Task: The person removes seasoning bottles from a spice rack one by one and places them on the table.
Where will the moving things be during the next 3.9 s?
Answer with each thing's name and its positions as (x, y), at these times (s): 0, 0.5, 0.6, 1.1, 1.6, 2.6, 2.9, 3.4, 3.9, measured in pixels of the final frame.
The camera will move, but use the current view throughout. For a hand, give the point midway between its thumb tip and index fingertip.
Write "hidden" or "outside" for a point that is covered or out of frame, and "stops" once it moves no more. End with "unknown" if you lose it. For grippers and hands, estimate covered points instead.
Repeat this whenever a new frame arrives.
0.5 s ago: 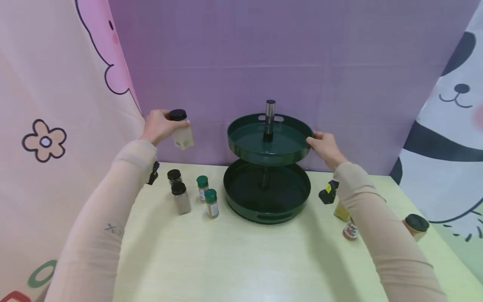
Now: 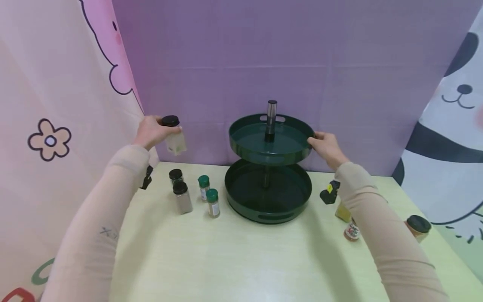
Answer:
clear seasoning bottle with black cap: (174, 135) (166, 141) (164, 142) (156, 149) (151, 156) (148, 176) (148, 182) (147, 188) (149, 194)
left hand: (175, 126) (168, 131) (167, 133) (159, 140) (154, 148) (150, 168) (149, 174) (149, 181) (150, 186)

